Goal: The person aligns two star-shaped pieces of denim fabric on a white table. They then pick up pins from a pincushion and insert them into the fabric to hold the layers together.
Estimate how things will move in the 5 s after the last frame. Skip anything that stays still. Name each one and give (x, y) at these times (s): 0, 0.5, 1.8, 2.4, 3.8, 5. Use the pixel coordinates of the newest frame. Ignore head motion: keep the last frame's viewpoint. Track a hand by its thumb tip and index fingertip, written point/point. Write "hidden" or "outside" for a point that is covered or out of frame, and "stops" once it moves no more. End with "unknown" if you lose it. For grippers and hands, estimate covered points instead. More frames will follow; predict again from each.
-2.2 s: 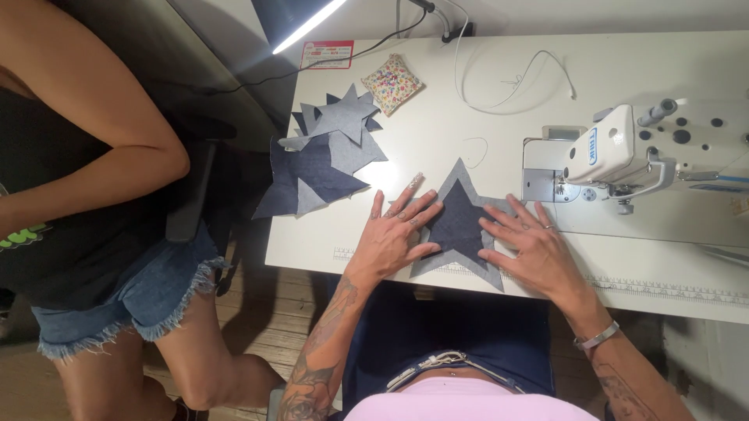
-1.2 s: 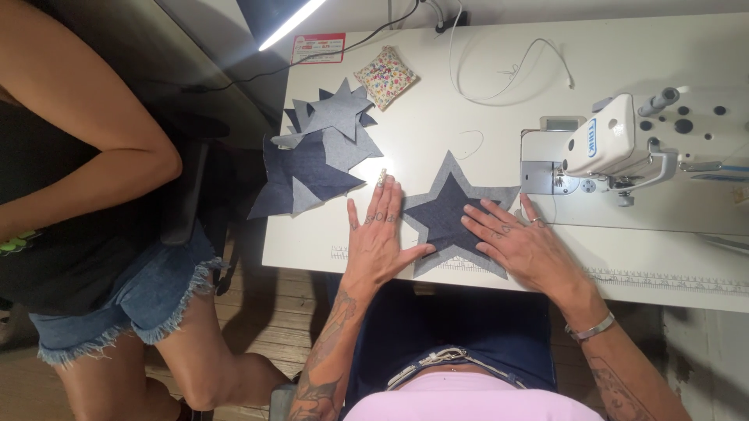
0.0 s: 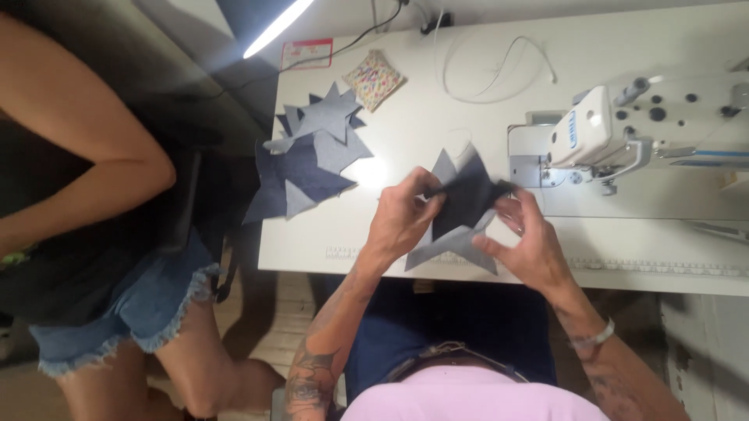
small dark denim star: (466, 198) (445, 222) (446, 216) stops
left hand: (442, 202)/(440, 195) (419, 211)/(407, 190) (414, 203)/(403, 195) (412, 217)/(395, 192) (415, 201)/(410, 198) (411, 201)/(404, 192)
right hand: (474, 243)/(501, 192) (466, 208)/(468, 208) (478, 204)/(490, 200) (485, 201)/(501, 193) (476, 222)/(486, 204) (458, 253)/(449, 243)

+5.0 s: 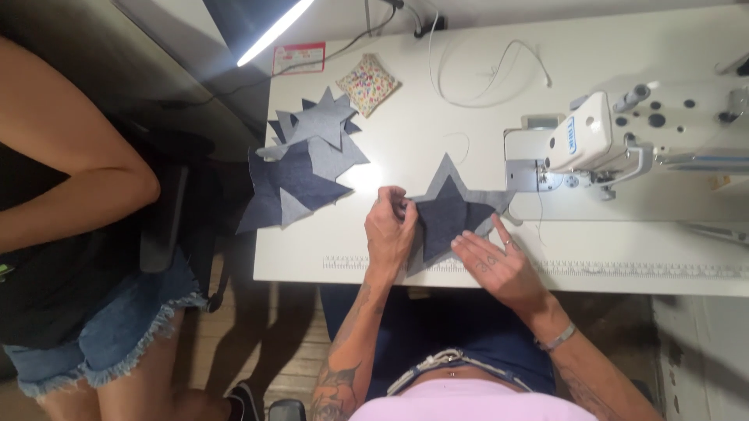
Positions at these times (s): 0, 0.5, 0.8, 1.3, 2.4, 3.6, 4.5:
left hand: (410, 206)/(403, 198) (408, 206)/(400, 197) (408, 209)/(400, 200) (407, 214)/(405, 198) (428, 250)/(427, 203) (415, 213)/(410, 206) (413, 217)/(409, 226)
right hand: (459, 259)/(450, 248) (449, 264)/(445, 250) (450, 265)/(447, 252) (452, 261)/(448, 251) (481, 215)/(491, 201) (476, 209)/(484, 196) (479, 206)/(497, 181)

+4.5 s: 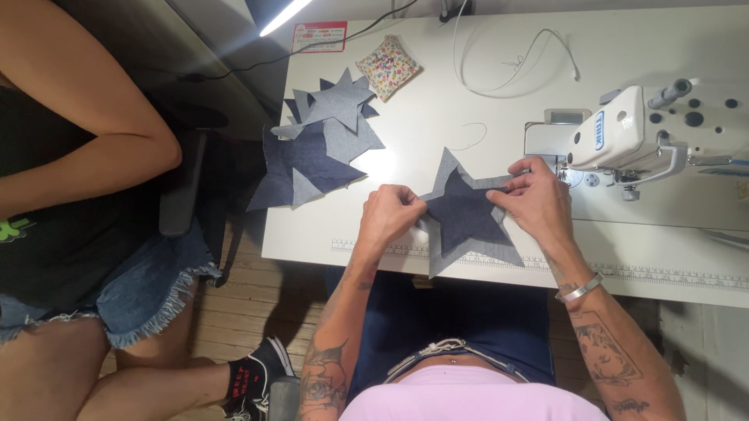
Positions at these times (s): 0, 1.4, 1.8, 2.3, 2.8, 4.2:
left hand: (424, 203)/(419, 212) (408, 208)/(409, 213) (408, 208)/(409, 213) (400, 207)/(402, 202) (451, 231)/(462, 199) (419, 196)/(414, 201)
right hand: (492, 196)/(513, 171) (492, 202)/(506, 178) (490, 205)/(505, 179) (487, 204)/(509, 175) (526, 215)/(543, 204) (476, 199)/(483, 186)

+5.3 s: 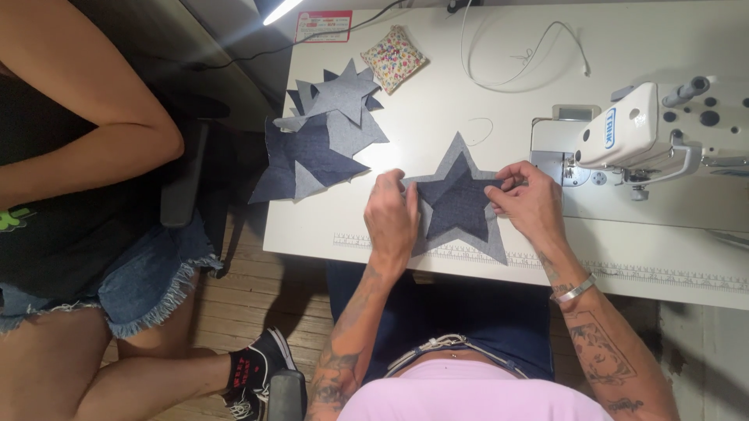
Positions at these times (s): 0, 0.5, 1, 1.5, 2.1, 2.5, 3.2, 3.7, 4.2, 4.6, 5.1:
left hand: (411, 189)/(410, 185) (454, 225)/(466, 198) (443, 198)/(441, 174) (477, 227)/(485, 193) (454, 182)/(463, 173) (457, 183)/(470, 171) (435, 202)/(429, 197) (436, 194)/(428, 196) (433, 198)/(425, 200) stops
right hand: (488, 198)/(498, 185) (495, 190)/(513, 174) (493, 214)/(498, 192) (514, 206)/(520, 180) (480, 232)/(502, 222) (481, 234)/(503, 216) (489, 206)/(496, 204) (488, 214)/(493, 213) (496, 205)/(503, 201) stops

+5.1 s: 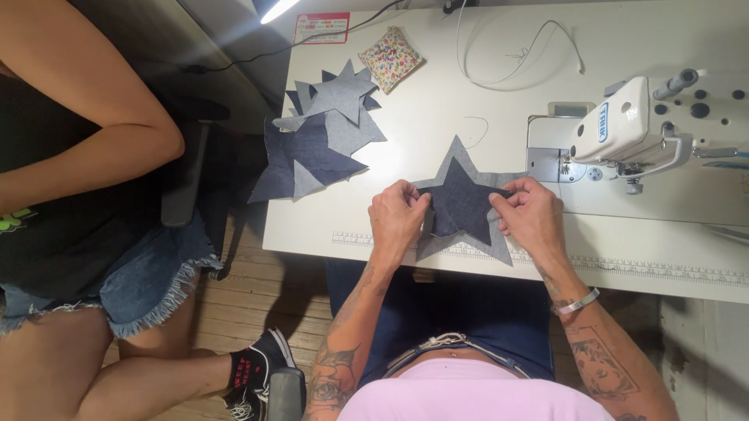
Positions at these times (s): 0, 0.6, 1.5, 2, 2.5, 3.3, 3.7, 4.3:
left hand: (425, 195)/(419, 198) (424, 195)/(413, 184) (460, 190)/(462, 177) (439, 202)/(429, 195) (430, 194)/(422, 196) (427, 191)/(422, 199) (424, 191)/(418, 196) (438, 199)/(445, 178)
right hand: (491, 199)/(500, 195) (496, 195)/(506, 191) (490, 200)/(517, 173) (488, 196)/(498, 185) (482, 190)/(508, 176) stops

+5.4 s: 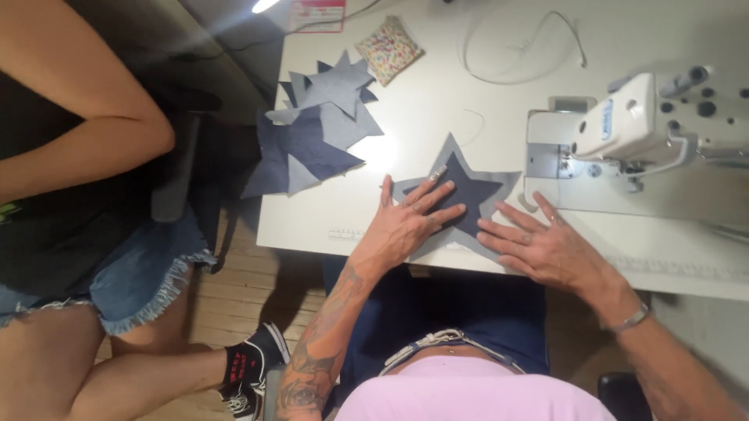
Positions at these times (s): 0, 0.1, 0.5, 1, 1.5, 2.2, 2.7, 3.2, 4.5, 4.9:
small dark denim star: (458, 196) (456, 200) (445, 202) (451, 199) (454, 205) (450, 208) (452, 208) (454, 208) stops
left hand: (440, 227)/(464, 211) (440, 227)/(463, 210) (464, 236)/(465, 205) (448, 210)/(457, 182) (448, 222)/(447, 185) (438, 252)/(413, 188) (442, 258)/(429, 195) (443, 250)/(445, 207) (445, 180)/(442, 178) (443, 184)/(446, 172)
right hand: (496, 263)/(474, 238) (498, 263)/(474, 237) (467, 236)/(460, 206) (485, 241)/(476, 200) (490, 227)/(482, 202) (489, 191)/(502, 180) (489, 191)/(505, 178) (476, 235)/(473, 206) (473, 238)/(478, 199) (474, 239)/(477, 199)

